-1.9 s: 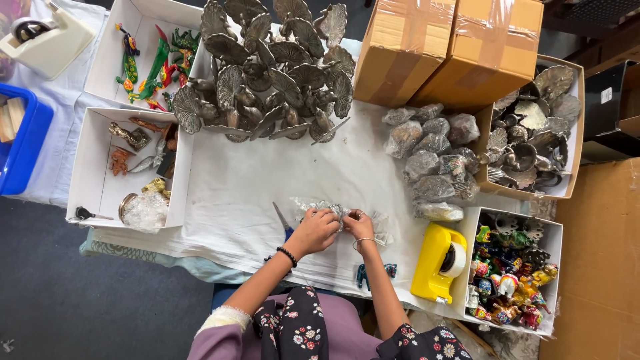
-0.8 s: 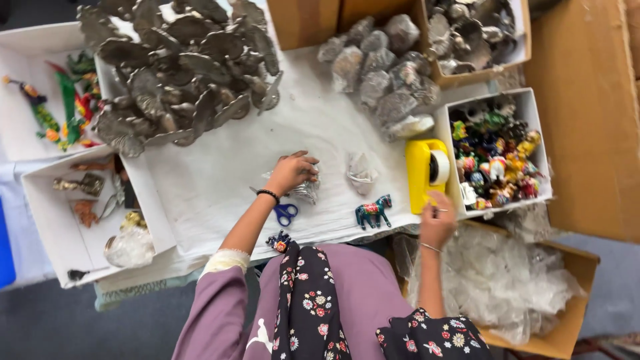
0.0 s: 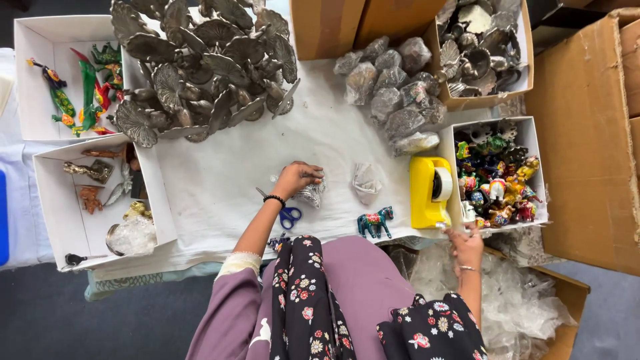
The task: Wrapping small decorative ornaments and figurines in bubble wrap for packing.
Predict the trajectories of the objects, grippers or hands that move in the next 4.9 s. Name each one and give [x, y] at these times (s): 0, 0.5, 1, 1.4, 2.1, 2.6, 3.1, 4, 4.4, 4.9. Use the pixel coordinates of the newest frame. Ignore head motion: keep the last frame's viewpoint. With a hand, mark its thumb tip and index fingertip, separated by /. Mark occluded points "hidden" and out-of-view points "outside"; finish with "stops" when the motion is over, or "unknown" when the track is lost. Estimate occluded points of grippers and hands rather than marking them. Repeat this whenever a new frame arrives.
strip of clear tape: hidden hidden hidden [443, 231] [440, 224] [360, 219] [322, 178] hidden hidden hidden
left hand: [316, 181]/[321, 175] [320, 180]/[321, 173] [318, 181]/[319, 175] [317, 179]/[319, 173] [317, 177]/[319, 172] [320, 182]/[320, 172] [316, 179]/[319, 175] [313, 176]/[316, 171] [306, 183]/[315, 173] [303, 203]/[299, 203]
right hand: [449, 227]/[461, 223] [440, 231]/[452, 233] [437, 240]/[452, 245] [448, 239]/[459, 244] [435, 226]/[441, 226] [360, 228]/[361, 209] [319, 184]/[330, 172] [321, 169]/[340, 156] [327, 167]/[337, 157] [327, 165]/[327, 155]

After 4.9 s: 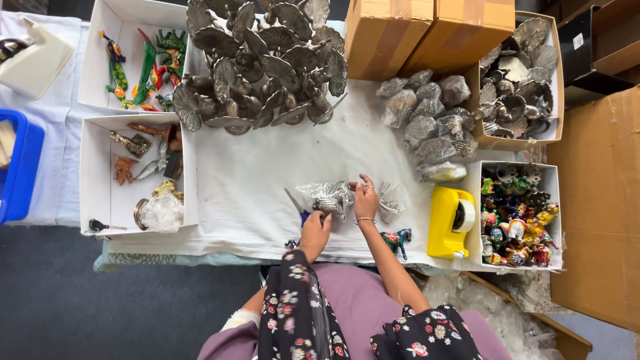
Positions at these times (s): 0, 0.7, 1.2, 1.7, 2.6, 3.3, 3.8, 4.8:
bubble-wrapped metal ornament: [329, 198] [334, 189] [348, 205] [348, 201] stops
left hand: [330, 216]/[326, 215] [342, 208]/[334, 203] [334, 208]/[338, 193] [350, 214]/[344, 191] [344, 201]/[345, 194] [345, 206]/[343, 196] [341, 205]/[343, 202] [343, 205]/[346, 202]
right hand: [360, 183]/[361, 173] [350, 200]/[356, 174] [354, 205]/[355, 189] [350, 209]/[349, 191] [350, 205]/[350, 200] [350, 202]/[350, 199] [349, 204]/[352, 197] [457, 229]/[459, 224]

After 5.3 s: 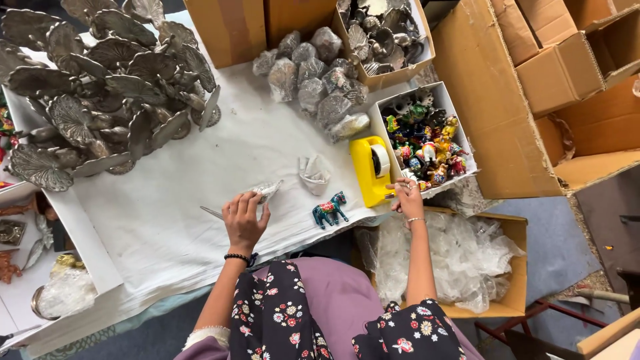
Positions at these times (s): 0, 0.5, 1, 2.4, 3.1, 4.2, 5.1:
bubble-wrapped metal ornament: [261, 194] [262, 194] [263, 193] [263, 196] [262, 195] [257, 196] [271, 213]
strip of clear tape: hidden [389, 198] [389, 199] [282, 196] [274, 187] hidden hidden
left hand: [264, 203]/[259, 195] [264, 201]/[256, 195] [264, 200]/[257, 195] [266, 203]/[258, 199] [264, 202]/[260, 203] [277, 201]/[266, 202] [278, 221]/[263, 218]
right hand: [398, 184]/[399, 180] [394, 192]/[409, 191] [390, 200]/[407, 200] [295, 197]/[302, 195] [270, 188]/[285, 188] [291, 198]/[291, 197] [292, 173]/[292, 168]

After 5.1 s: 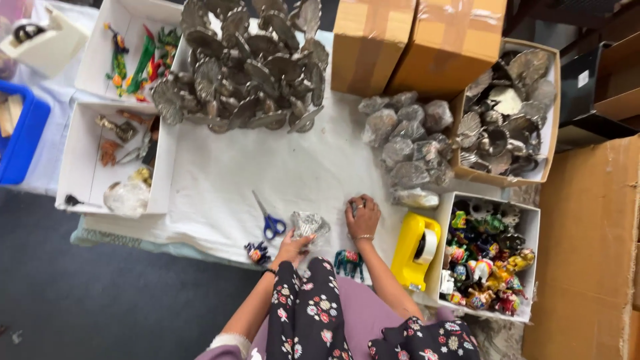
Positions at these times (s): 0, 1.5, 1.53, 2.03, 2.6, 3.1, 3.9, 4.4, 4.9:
bubble-wrapped metal ornament: [310, 226] [352, 91] [351, 92] [355, 98] stops
crumpled white cloth: [360, 208] [363, 203] [363, 203] [363, 198] [363, 196] [396, 189] [459, 175] [456, 168] [436, 171]
silver metal peacock ornament: hidden hidden hidden hidden hidden hidden [487, 142] [470, 134] [453, 141]
clear bubble wrap sheet: [127, 198] [127, 198] [127, 198] [127, 198] [124, 178] [133, 197] stops
left hand: [311, 237]/[301, 225] [354, 109]/[360, 89] [355, 116]/[360, 91] [291, 175]/[293, 153] [163, 182]/[142, 169] [165, 192]/[153, 195] [288, 251]/[284, 236] [322, 234]/[323, 231] [320, 230]/[322, 230]
right hand: [349, 205]/[351, 201] [352, 201]/[356, 196] [352, 201]/[356, 196] [353, 195]/[355, 192] [355, 188]/[359, 187] [263, 220]/[263, 206] [475, 139]/[487, 140] [477, 130]/[478, 134] [445, 140]/[446, 132]

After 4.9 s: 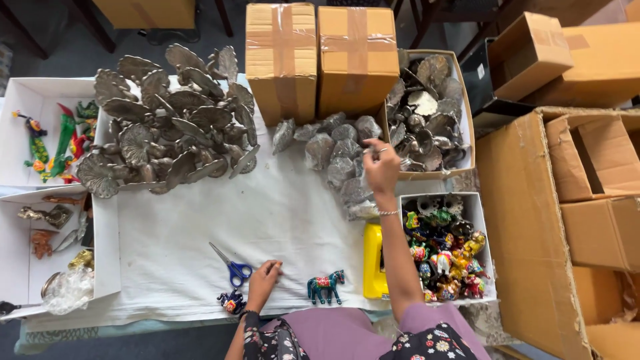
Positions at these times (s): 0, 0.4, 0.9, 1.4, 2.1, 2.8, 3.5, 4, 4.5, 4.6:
crumpled white cloth: [368, 181] [337, 229] [249, 218] [244, 224] [216, 226] [218, 233] [248, 285] [250, 252] [232, 256] [228, 261]
silver metal peacock ornament: [374, 151] [289, 223] [251, 234] [236, 247] [214, 229] [227, 243] [238, 274] [240, 250] [236, 241] [231, 247]
left hand: [278, 264]/[282, 263] [279, 228]/[303, 223] [261, 237]/[270, 233] [232, 229]/[251, 238] [224, 225]/[241, 222] [253, 231]/[258, 231] [253, 255]/[252, 270] [237, 240]/[248, 261] [215, 230]/[248, 230] [217, 233]/[249, 234]
right hand: [367, 152]/[366, 145] [333, 204]/[332, 200] [267, 245]/[264, 237] [235, 262]/[244, 231] [219, 257]/[208, 240] [238, 258]/[216, 246] [239, 286]/[228, 257] [243, 261]/[250, 225] [230, 265]/[238, 230] [224, 277]/[230, 235]

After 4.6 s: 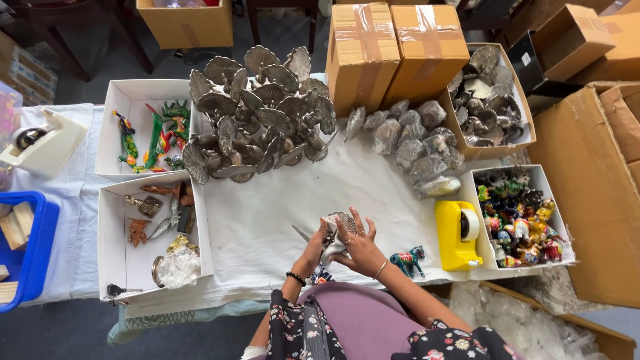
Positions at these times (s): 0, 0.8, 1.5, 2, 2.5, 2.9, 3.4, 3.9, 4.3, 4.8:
crumpled white cloth: [334, 240] [353, 233] [441, 183] [472, 134] [480, 131] hidden hidden hidden hidden hidden
silver metal peacock ornament: [339, 225] [325, 217] [338, 226] [341, 220] [336, 209] stops
clear bubble wrap sheet: [180, 268] [180, 268] [180, 268] [180, 268] [180, 268] [190, 262] [202, 241] [302, 205] [338, 178] [354, 192]
second clear bubble wrap piece: hidden hidden hidden hidden hidden hidden hidden hidden [268, 215] [250, 249]
left hand: [318, 216]/[340, 218] [326, 223]/[334, 227] [336, 237]/[339, 240] [344, 239]/[334, 227] [272, 218]/[268, 204] [218, 244]/[193, 247] [234, 237]/[235, 232] [290, 212]/[289, 205] [277, 208]/[276, 202] [262, 233]/[257, 217]
right hand: [330, 256]/[336, 215] [353, 245]/[350, 226] [439, 187]/[450, 173] [469, 138]/[470, 135] [473, 133]/[479, 127] [466, 138]/[469, 132] [328, 232]/[322, 219] [327, 195]/[327, 188] [366, 179]/[367, 173] [370, 204]/[372, 201]

